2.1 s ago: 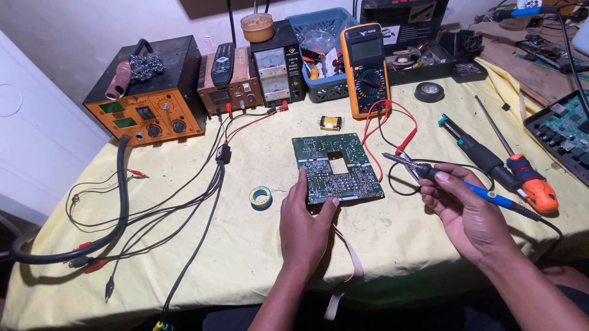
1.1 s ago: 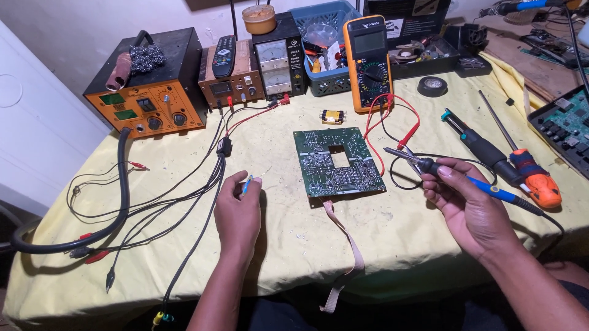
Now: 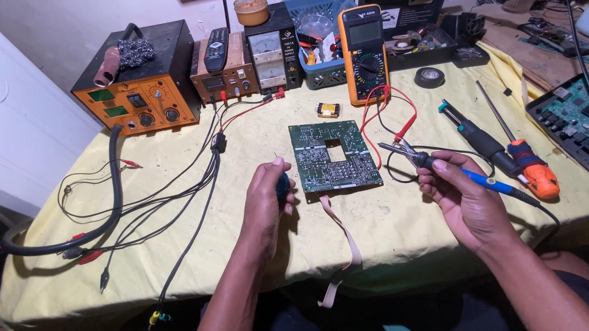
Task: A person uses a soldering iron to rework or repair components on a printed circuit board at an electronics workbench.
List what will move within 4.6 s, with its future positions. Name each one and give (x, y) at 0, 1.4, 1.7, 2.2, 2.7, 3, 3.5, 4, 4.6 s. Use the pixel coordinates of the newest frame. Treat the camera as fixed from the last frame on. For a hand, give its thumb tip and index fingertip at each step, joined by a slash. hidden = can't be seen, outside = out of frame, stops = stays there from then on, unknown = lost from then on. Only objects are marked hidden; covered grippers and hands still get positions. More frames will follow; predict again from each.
blue spool of solder wire: (283, 186) (289, 193) (289, 193) (286, 190) (276, 180) (293, 176) (288, 181) (270, 194) (288, 188)
left hand: (280, 162)/(290, 169) (316, 190)/(306, 173) (316, 191)/(307, 173) (312, 181)/(304, 174) (294, 173)/(290, 179) (307, 168)/(307, 179) (310, 172)/(311, 175) (286, 177)/(289, 191) (314, 184)/(313, 173)

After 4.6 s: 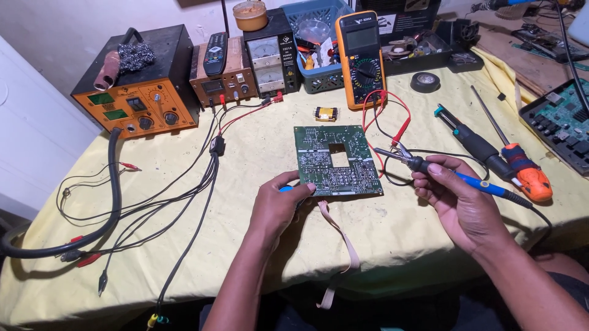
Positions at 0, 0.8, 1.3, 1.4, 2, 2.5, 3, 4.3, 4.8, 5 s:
blue soldering iron: (452, 175) (454, 175) (455, 178) (454, 180) (448, 193) (445, 192) (444, 193) (422, 210) (433, 203) (434, 203)
right hand: (432, 171)/(430, 160) (435, 170)/(432, 160) (433, 172)/(432, 163) (432, 174)/(432, 167) (416, 182)/(419, 177) (413, 182)/(417, 177) (410, 183)/(414, 178) (394, 196)/(393, 191) (403, 195)/(406, 186) (404, 195)/(407, 186)

